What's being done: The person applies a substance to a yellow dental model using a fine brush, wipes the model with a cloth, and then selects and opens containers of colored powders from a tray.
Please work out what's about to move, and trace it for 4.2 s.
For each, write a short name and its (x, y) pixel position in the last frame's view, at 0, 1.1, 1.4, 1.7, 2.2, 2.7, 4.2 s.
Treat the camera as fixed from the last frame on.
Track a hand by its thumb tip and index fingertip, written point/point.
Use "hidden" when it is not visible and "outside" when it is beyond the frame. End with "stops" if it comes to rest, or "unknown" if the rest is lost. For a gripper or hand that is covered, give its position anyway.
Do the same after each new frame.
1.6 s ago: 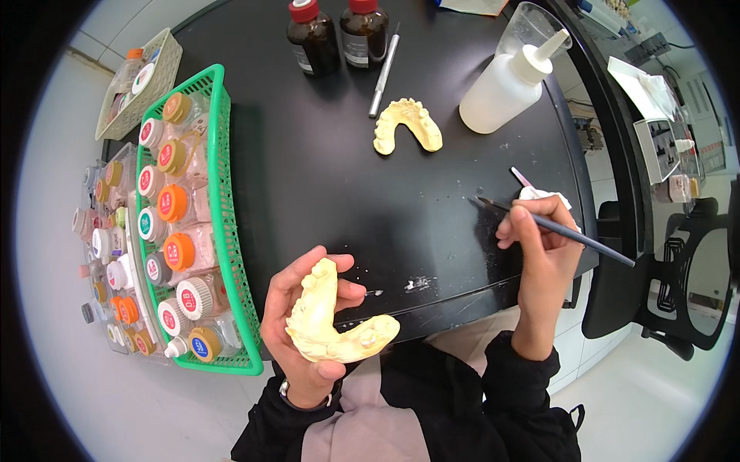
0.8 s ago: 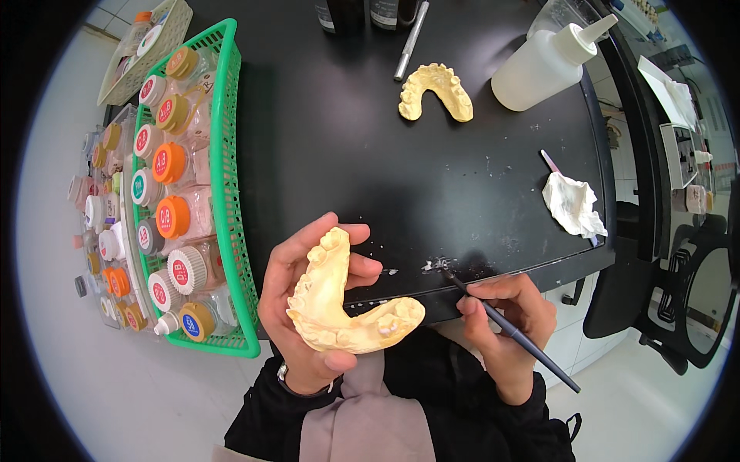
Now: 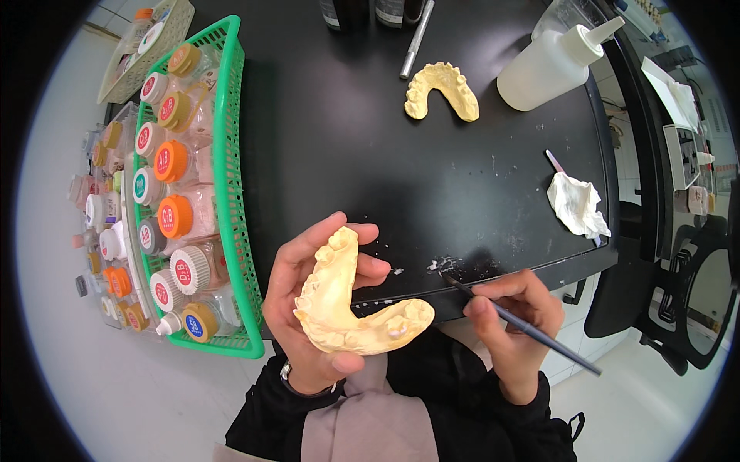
yellow plaster dental model: (341, 320) (348, 327) (349, 330) (348, 333) (349, 334) hidden hidden
fine brush with dark blue handle: (520, 325) (479, 415) (474, 415) (477, 421) (482, 419) (483, 419) (494, 418)
left hand: (358, 376)/(323, 211) (382, 379)/(334, 222) (386, 384)/(334, 224) (382, 391)/(333, 226) (390, 388)/(329, 231) unknown
right hand: (476, 301)/(486, 291) (435, 403)/(477, 384) (433, 402)/(472, 390) (437, 410)/(481, 396) (440, 412)/(487, 390) (437, 409)/(488, 387) (458, 407)/(496, 384)

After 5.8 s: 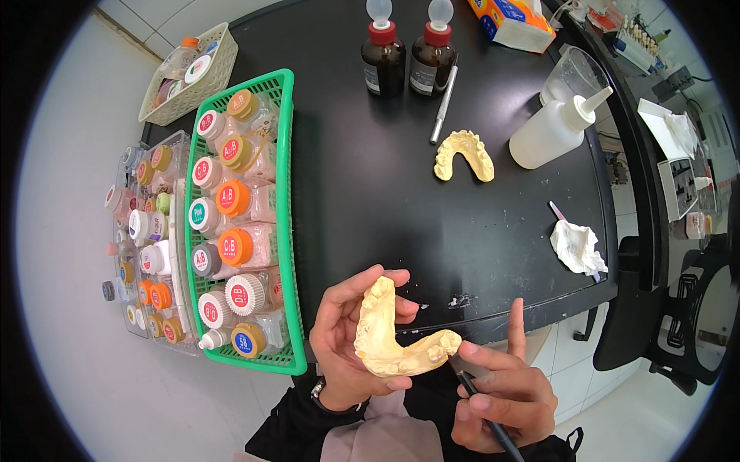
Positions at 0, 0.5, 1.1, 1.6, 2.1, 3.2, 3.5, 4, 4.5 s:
yellow plaster dental model: hidden hidden (388, 350) (390, 354) (391, 353) (393, 351) (393, 350) (390, 347) (414, 385)
fine brush with dark blue handle: (489, 419) (490, 415) (506, 407) (525, 398) (532, 398) (528, 413) (531, 412) (516, 414) (540, 410)
right hand: (456, 402)/(477, 403) (454, 402)/(481, 395) (476, 402)/(504, 386) (509, 397)/(521, 374) (506, 390)/(520, 376) (492, 405)/(513, 388) (496, 403)/(515, 388) (477, 406)/(504, 396) (515, 405)/(533, 390)

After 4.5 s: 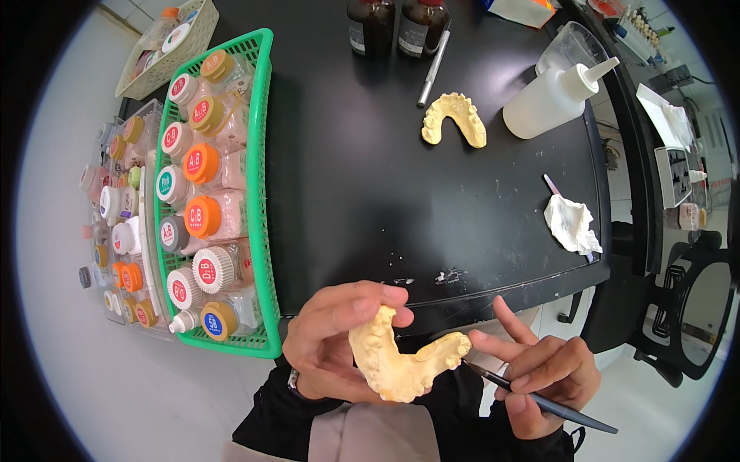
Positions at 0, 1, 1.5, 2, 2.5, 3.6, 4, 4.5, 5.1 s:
yellow plaster dental model: (399, 371) (394, 348) (394, 319) (372, 311) (368, 334) (368, 349) (378, 314) stops
fine brush with dark blue handle: (539, 400) (600, 313) (605, 193) (597, 159) (611, 197) (620, 177) (592, 142) (627, 195) (606, 155)
white plastic squeeze bottle: (548, 102) (548, 102) (548, 102) (585, 106) (590, 184) (603, 170) (572, 121) (564, 122) (596, 124)
left hand: (420, 399)/(362, 305) (423, 364)/(351, 277) (419, 330)/(354, 253) (411, 324)/(317, 243) (410, 344)/(318, 253) (406, 364)/(328, 271) (417, 330)/(343, 229) (413, 329)/(340, 223) (416, 331)/(337, 225)
right hand: (512, 393)/(530, 377) (589, 280)/(594, 279) (581, 133)/(596, 106) (564, 109)/(593, 91) (588, 212)/(597, 159) (590, 200)/(605, 146) (559, 142)/(574, 99) (589, 169)/(620, 149) (587, 138)/(614, 137)

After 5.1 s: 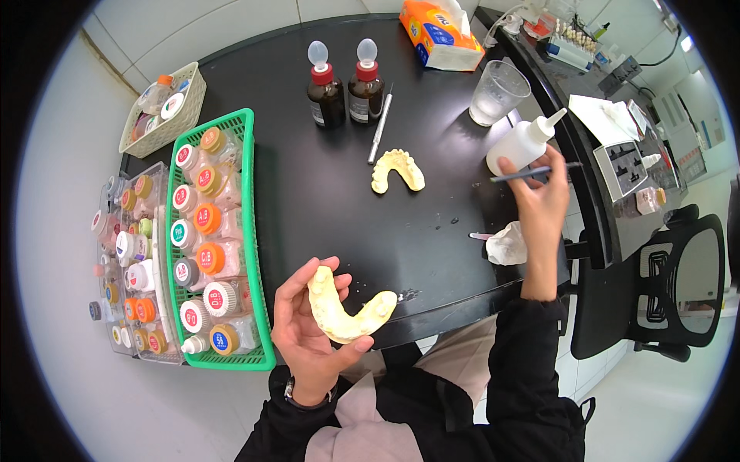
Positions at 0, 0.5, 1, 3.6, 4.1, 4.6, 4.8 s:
fine brush with dark blue handle: (535, 171) (506, 249) (503, 266) (439, 390) stops
right hand: (514, 161)/(543, 152) (518, 232)/(487, 213) (480, 238)/(475, 237) (399, 370)/(422, 358) stops

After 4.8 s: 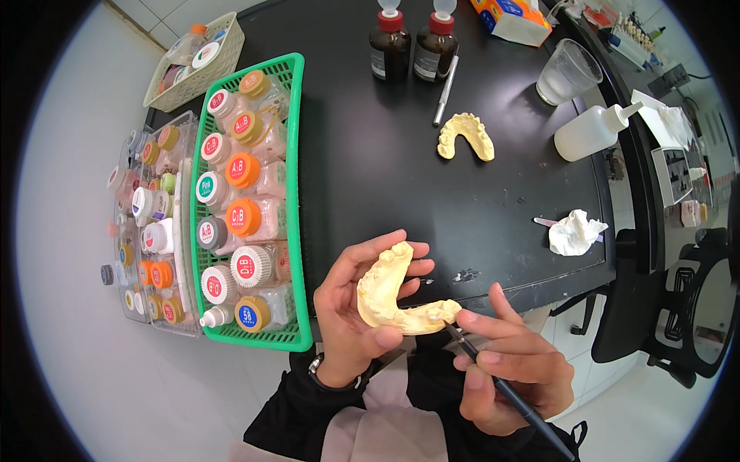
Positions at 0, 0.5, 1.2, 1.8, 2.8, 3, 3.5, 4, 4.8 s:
yellow plaster dental model: (386, 306) (380, 307) (379, 309) (399, 329) (415, 346) stops
fine brush with dark blue handle: (510, 392) (511, 395) (512, 394) (535, 374) (540, 364) stops
left hand: (407, 337)/(391, 231) (399, 338)/(384, 230) (400, 339)/(380, 231) (430, 364)/(368, 245) (439, 378)/(388, 294) (440, 379)/(389, 294) (439, 378)/(387, 296) (440, 376)/(385, 299) (440, 371)/(389, 301)
right hand: (469, 366)/(492, 356) (463, 370)/(484, 358) (461, 368)/(484, 357) (510, 363)/(523, 346) (501, 351)/(521, 342) stops

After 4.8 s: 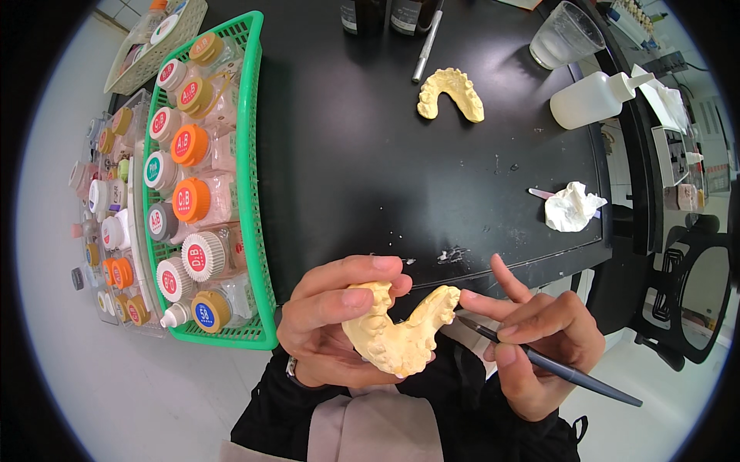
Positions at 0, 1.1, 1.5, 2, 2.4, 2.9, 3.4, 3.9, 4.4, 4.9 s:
yellow plaster dental model: (397, 344) (396, 344) (395, 344) (375, 326) (359, 308) stops
fine brush with dark blue handle: (549, 364) (550, 363) (549, 362) (536, 382) (488, 401) (486, 401) (490, 398) (488, 397) (495, 396) (486, 398)
left hand: (427, 367)/(360, 296) (427, 366)/(355, 297) (426, 367)/(355, 298) (408, 385)/(368, 220) (373, 354)/(373, 216) (387, 352)/(355, 213) (398, 361)/(349, 213) (397, 362)/(344, 214) (400, 362)/(345, 213) (401, 352)/(344, 218)
right hand: (503, 348)/(520, 336) (502, 348)/(515, 336) (499, 349)/(517, 334) (515, 384)/(531, 348) (447, 384)/(476, 367) (442, 373)/(470, 363) (447, 368)/(474, 362) (446, 370)/(473, 364) (450, 369)/(478, 362) (441, 372)/(471, 358)

